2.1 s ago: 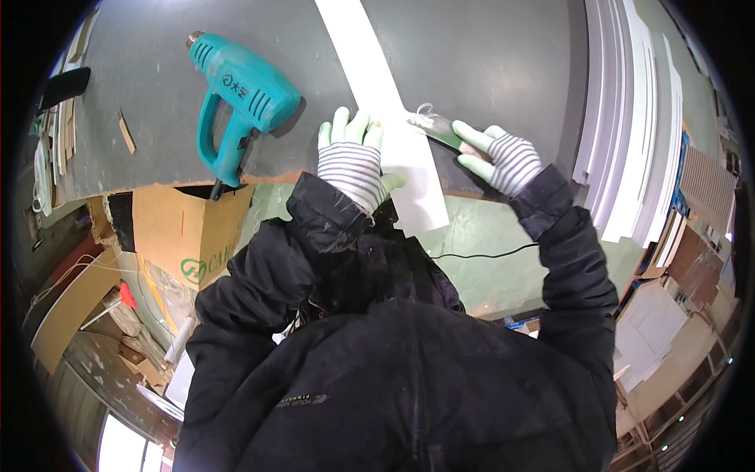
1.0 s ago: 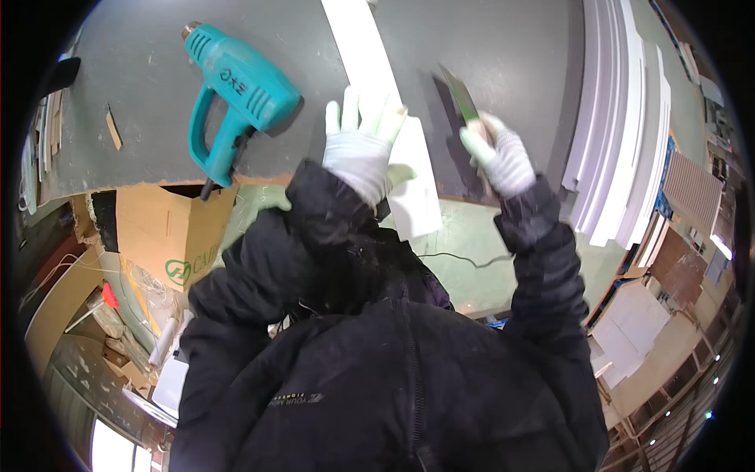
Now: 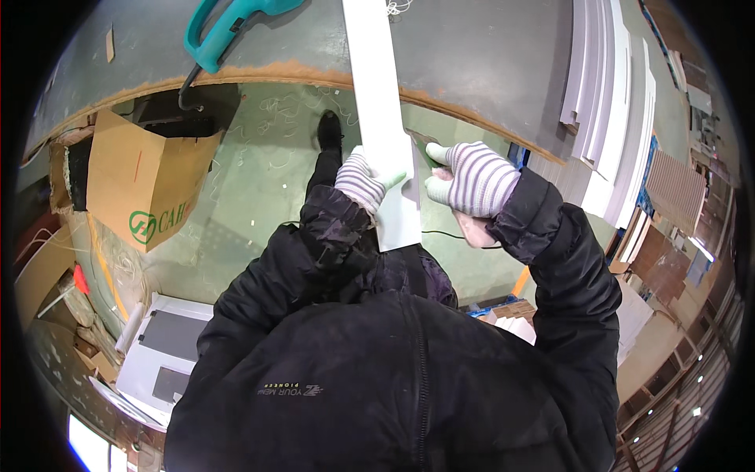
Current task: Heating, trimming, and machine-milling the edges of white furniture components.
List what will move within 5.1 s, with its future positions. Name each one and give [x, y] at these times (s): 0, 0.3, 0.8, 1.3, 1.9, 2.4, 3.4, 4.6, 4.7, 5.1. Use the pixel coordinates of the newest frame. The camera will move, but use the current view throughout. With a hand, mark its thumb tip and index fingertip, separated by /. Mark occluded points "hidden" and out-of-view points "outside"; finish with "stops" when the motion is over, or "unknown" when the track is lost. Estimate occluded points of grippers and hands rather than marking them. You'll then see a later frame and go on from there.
long white notched board: [372, 65] [367, 64] [383, 66] [423, 55] [437, 58] [421, 1] [440, 124] [411, 182] [431, 157] [436, 123]
knife with pale wrapped handle: [454, 195] [437, 189] [433, 249] [512, 262] [479, 142] outside [478, 242] [465, 321] [474, 267] [476, 191]
curl of white edge trimmings: [398, 7] [398, 7] [398, 7] [398, 7] [494, 82] outside [495, 127] stops
left hand: [404, 173]/[397, 153] [396, 163]/[392, 150] [416, 138]/[414, 125] [389, 201]/[403, 197] [421, 58]/[413, 23] [432, 65]/[429, 36] [402, 7]/outside outside [400, 15]/outside [395, 16]/outside
right hand: [434, 184]/[437, 151] [421, 157]/[417, 144] [427, 222]/[438, 193] [496, 270]/[514, 245] [475, 154]/[480, 126] outside [472, 250]/[482, 229] [452, 321]/[474, 315] [462, 278]/[481, 260] [470, 200]/[479, 183]

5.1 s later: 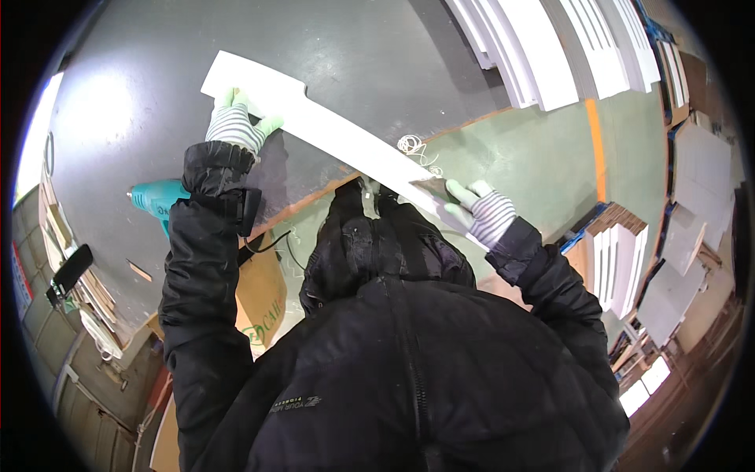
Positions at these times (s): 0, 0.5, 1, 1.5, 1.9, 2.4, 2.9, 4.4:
long white notched board: [383, 163] [362, 144] [333, 129] [342, 125] [347, 139] [310, 109] [300, 100] [291, 98]
knife with pale wrapped handle: [453, 198] [364, 121] [348, 116] [242, 33] [327, 93] [342, 148] [336, 166] [316, 166]
curl of white edge trimmings: [414, 147] [414, 147] [414, 147] [208, 19] [188, 23] stops
left hand: [275, 122]/[235, 88] [294, 126]/[255, 86] [296, 116]/[261, 84] [303, 117]/[267, 81] [304, 132]/[263, 83] [309, 136]/[265, 90] [303, 138]/[266, 90] [296, 130]/[266, 88]
right hand: [451, 211]/[453, 188] [368, 139]/[370, 114] [351, 133]/[352, 105] [241, 40]/[243, 21] [295, 79]/[301, 64] [321, 119]/[333, 116] [315, 131]/[332, 126] [296, 125]/[320, 119]

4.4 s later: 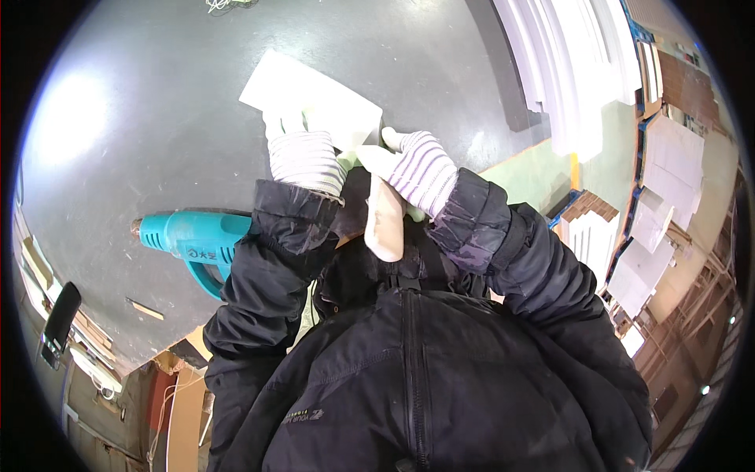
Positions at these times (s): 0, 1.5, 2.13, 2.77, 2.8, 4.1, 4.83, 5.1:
long white notched board: [336, 116] [414, 169] [585, 53] [221, 113] [216, 112] [297, 145] stops
knife with pale wrapped handle: [383, 198] [454, 93] stops
teal heat gun: [198, 242] [198, 242] [198, 242] [198, 242] [204, 245] [300, 295] [299, 286] [300, 286]
left hand: [339, 151]/[307, 102] [354, 141]/[329, 99] [422, 281]/[394, 260] [306, 237]/[283, 233] [284, 247]/[261, 246] [272, 332]/[308, 318] [273, 325]/[310, 312] [272, 325]/[310, 311]
right hand: [361, 154]/[374, 143] [485, 226]/[492, 202] [590, 195]/[634, 183] [385, 244]/[392, 191] [386, 244]/[395, 189] [415, 262]/[425, 230] stops

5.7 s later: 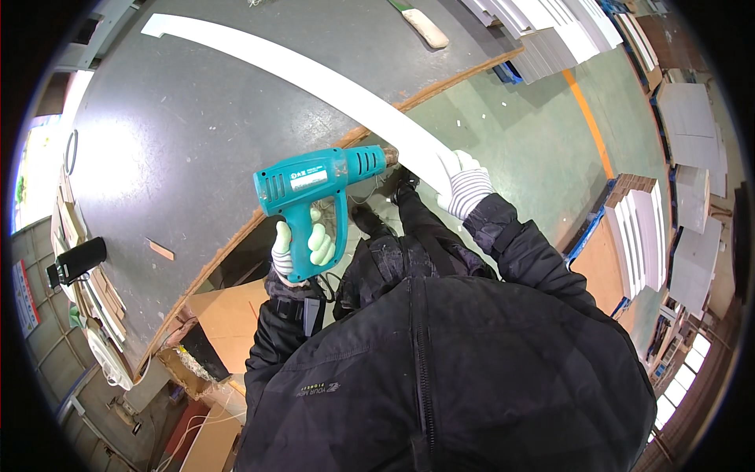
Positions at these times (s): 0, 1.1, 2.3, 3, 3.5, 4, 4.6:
long white notched board: [316, 79] [327, 76] [339, 70] [304, 46] [284, 37] outside outside
teal heat gun: [311, 189] [302, 198] [294, 198] [265, 167] [209, 163] stops
left hand: [275, 224]/[318, 213] [273, 239]/[314, 219] [265, 247]/[308, 221] [265, 216]/[287, 195] [285, 122]/[257, 114] outside outside
right hand: [441, 195]/[442, 152] [417, 115]/[423, 98] [440, 140]/[435, 114] [423, 159]/[410, 119] [456, 183]/[476, 119] [544, 175]/[565, 135] [515, 42]/[531, 20]

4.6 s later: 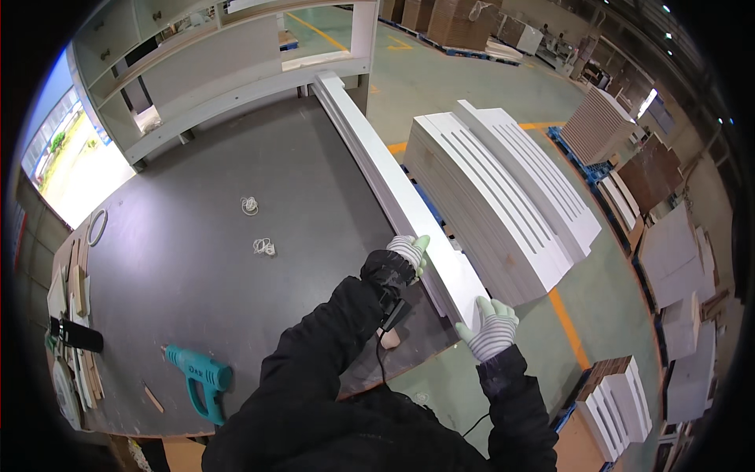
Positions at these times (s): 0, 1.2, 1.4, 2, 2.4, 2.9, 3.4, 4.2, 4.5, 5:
long white notched board: hidden [639, 415] [639, 415] [639, 415] [637, 413] [667, 448] hidden hidden hidden hidden
left hand: [429, 238]/[423, 254] [545, 377]/[539, 369] [568, 366]/[568, 356] [593, 400]/[592, 394] [591, 396]/[596, 388] [607, 416]/[616, 407] outside outside unknown
right hand: [461, 330]/[483, 301] outside outside outside [547, 454]/[536, 459] [505, 407]/[494, 410] outside outside unknown

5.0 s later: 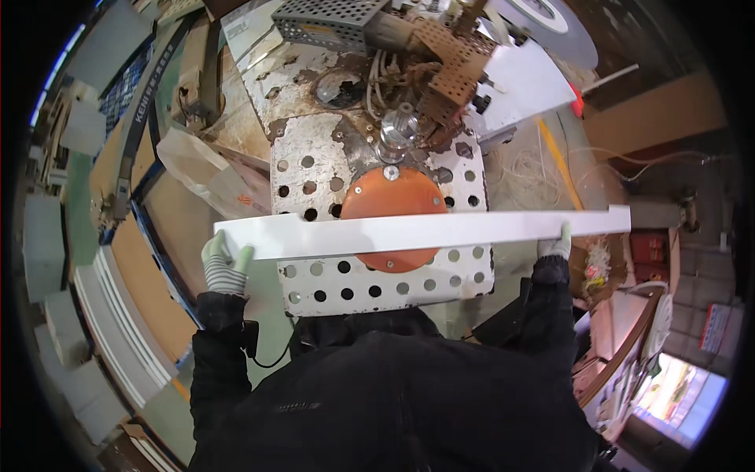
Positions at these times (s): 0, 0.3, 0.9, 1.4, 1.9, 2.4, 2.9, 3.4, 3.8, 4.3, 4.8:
long white notched board: [425, 231] [477, 240] [513, 226] [522, 204] [527, 193] [528, 191] [531, 190] [524, 186] [513, 184] [508, 198] [490, 185]
left hand: [242, 248]/[214, 234] [304, 265]/[288, 228] [366, 241]/[358, 227] [419, 205]/[406, 191] [423, 197]/[410, 181] [424, 194]/[409, 179] [427, 194]/[412, 177] [415, 200]/[400, 187] [401, 203]/[384, 188] [372, 209]/[357, 190] [350, 205]/[336, 185]
right hand: [567, 221]/[558, 215] [580, 232]/[566, 224] [595, 224]/[583, 215] [605, 218]/[594, 211] [611, 205]/[600, 198] [610, 200]/[598, 193] [612, 200]/[600, 192] [610, 179]/[598, 172] [601, 176]/[590, 170] [606, 199]/[595, 192] unknown

